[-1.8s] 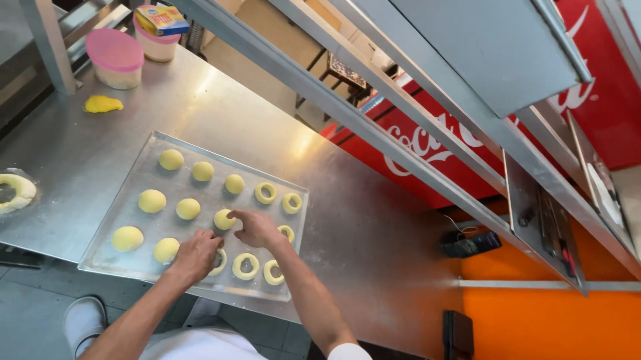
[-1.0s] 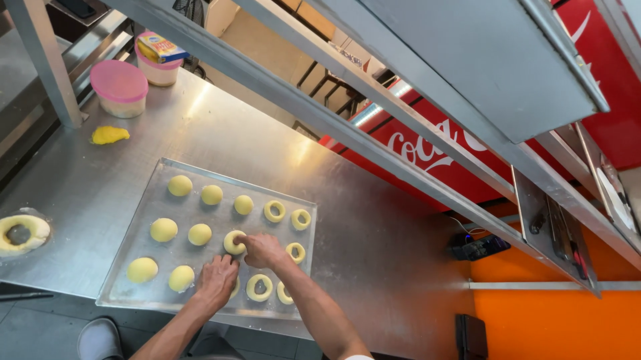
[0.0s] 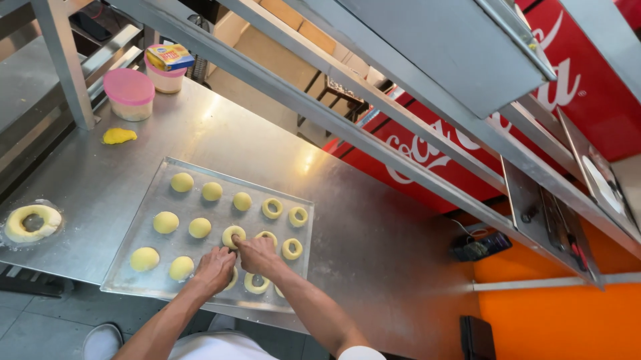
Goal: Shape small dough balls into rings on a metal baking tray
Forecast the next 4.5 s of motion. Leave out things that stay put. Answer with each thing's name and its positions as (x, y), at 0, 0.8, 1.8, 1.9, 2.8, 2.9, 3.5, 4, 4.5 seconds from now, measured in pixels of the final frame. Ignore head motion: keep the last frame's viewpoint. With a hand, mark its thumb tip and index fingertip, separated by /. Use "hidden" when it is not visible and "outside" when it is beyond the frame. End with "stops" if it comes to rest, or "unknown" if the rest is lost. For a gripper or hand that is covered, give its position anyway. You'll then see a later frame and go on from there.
yellow dough piece: (233, 237) (277, 246) (288, 241) (287, 235) (270, 245) (274, 242) (260, 243) (250, 254) (267, 252)
left hand: (227, 265)/(231, 262) (274, 259)/(277, 246) (283, 240)/(286, 233) (282, 235)/(285, 224) (269, 240)/(274, 212) (270, 244)/(277, 206) (248, 251)/(262, 207) (263, 235)/(260, 181) (253, 255)/(271, 208)
right hand: (251, 254)/(234, 237) (281, 257)/(272, 239) (288, 248)/(288, 239) (289, 243)/(292, 237) (265, 288)/(261, 249) (270, 276)/(272, 251) (266, 272)/(267, 257) (245, 308)/(246, 299) (265, 270)/(262, 256)

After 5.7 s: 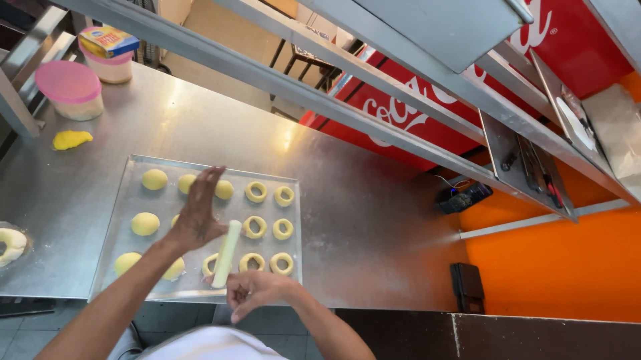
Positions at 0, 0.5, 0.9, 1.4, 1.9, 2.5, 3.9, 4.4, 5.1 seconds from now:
yellow dough piece: (227, 254) (227, 227) (222, 226) (219, 227) (221, 223) (225, 233) (224, 215) (218, 228) (222, 222)
left hand: (243, 230)/(221, 169) (226, 219)/(239, 210) (230, 239)/(234, 214) (213, 218)/(221, 216) (217, 206)/(222, 195) (217, 232)/(220, 222) (228, 218)/(233, 202) (211, 216)/(221, 210) (224, 214)/(224, 193)
right hand: (235, 319)/(234, 308) (257, 255)/(268, 229) (292, 278)/(303, 261) (288, 272)/(295, 256) (248, 253)/(248, 235) (227, 237)/(237, 241) (264, 269)/(269, 241) (290, 278)/(295, 260) (268, 246)/(270, 225)

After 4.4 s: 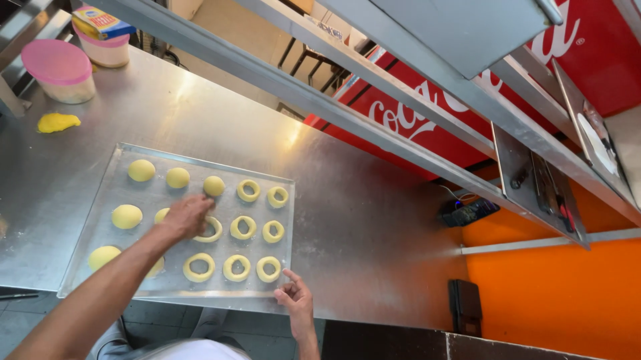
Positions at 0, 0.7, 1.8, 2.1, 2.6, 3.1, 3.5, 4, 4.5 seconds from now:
yellow dough piece: (213, 186) (213, 186) (212, 183) (214, 182) (213, 182) (224, 186) (229, 212) (255, 240) (256, 229)
left hand: (200, 217)/(211, 210) (213, 215)/(215, 193) (66, 268)/(48, 254) (73, 263)/(49, 249) (97, 274)/(75, 250) (77, 290)/(53, 262) (214, 222)/(210, 205) (249, 248)/(246, 240) (254, 233)/(267, 218)
right hand: (276, 289)/(283, 270) (254, 254)/(259, 231) (226, 185)/(209, 178) (232, 183)/(211, 179) (225, 194)/(212, 183) (222, 193)/(225, 200) (232, 213)/(218, 200) (254, 253)/(259, 233) (241, 252)/(245, 234)

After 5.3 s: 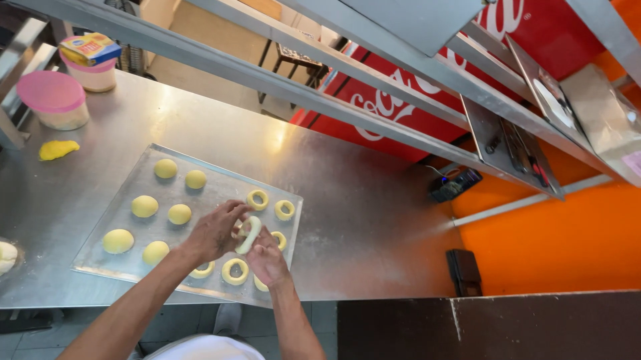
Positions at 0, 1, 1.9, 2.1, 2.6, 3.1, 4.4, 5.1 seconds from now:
yellow dough piece: (248, 235) (258, 234) (253, 227) (256, 230) (234, 240) (233, 238) (239, 234) (250, 250)
left hand: (244, 239)/(249, 215) (252, 234)/(261, 225) (241, 226)/(241, 215) (249, 240)/(257, 206) (243, 222)/(229, 169) (220, 251)/(220, 198) (225, 242)/(206, 195) (242, 249)/(242, 237)
right hand: (254, 246)/(253, 225) (257, 236)/(254, 250) (261, 236)/(257, 230) (255, 255)/(252, 213) (238, 295)/(237, 280) (239, 257)/(238, 240) (256, 252)/(267, 244) (251, 269)/(255, 256)

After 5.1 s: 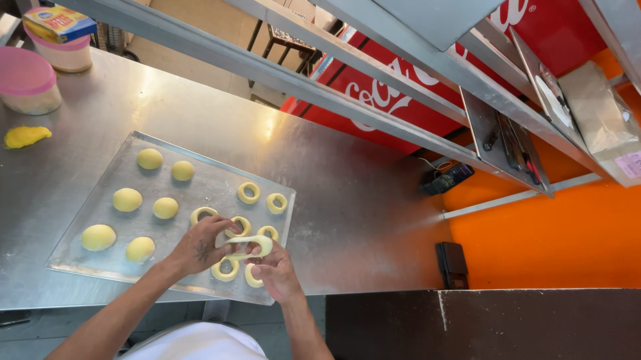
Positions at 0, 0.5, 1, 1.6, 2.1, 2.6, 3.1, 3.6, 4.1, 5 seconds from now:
metal baking tray: (182, 216) (182, 216) (182, 216) (171, 224) (179, 227) (179, 227) (179, 227) (182, 227) (175, 228) (172, 224)
yellow dough piece: (248, 247) (255, 245) (237, 211) (194, 183) (185, 184) (185, 183) (188, 184) (198, 182) stops
yellow dough piece: (182, 170) (182, 170) (182, 170) (182, 170) (182, 170) (182, 170) (182, 170) (182, 170) (182, 170) (119, 162)
left hand: (239, 245)/(239, 233) (212, 229)/(214, 220) (111, 251)/(104, 240) (52, 302)/(53, 283) (182, 183)/(174, 173) (169, 175)/(171, 172) (172, 177)/(172, 161) (133, 192)/(123, 178) (78, 213)/(69, 205) (72, 213)/(59, 197)
right hand: (251, 268)/(255, 254) (257, 265)/(256, 243) (233, 226)/(234, 220) (249, 203)/(247, 189) (215, 192)/(204, 179) (200, 184)/(191, 182) (204, 188)/(193, 173) (285, 249)/(293, 245) (172, 194)/(163, 182) (147, 180)/(141, 170)

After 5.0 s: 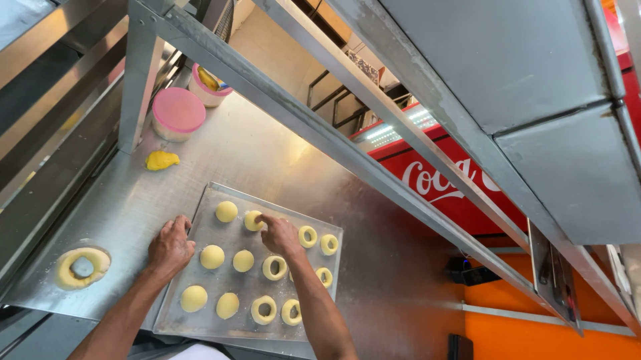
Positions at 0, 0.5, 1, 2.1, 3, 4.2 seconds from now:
metal baking tray: (255, 267) (256, 271) (257, 268) (271, 293) stops
yellow dough piece: (253, 220) (262, 234) (267, 239) outside outside outside
left hand: (191, 244)/(187, 229) (195, 252)/(191, 235) (195, 255)/(193, 241) (337, 327)/(339, 315) (268, 351)/(264, 336) (279, 348)/(291, 351)
right hand: (261, 233)/(256, 221) (261, 244)/(257, 229) (261, 247)/(260, 235) (336, 334)/(337, 326) (275, 353)/(274, 347) outside

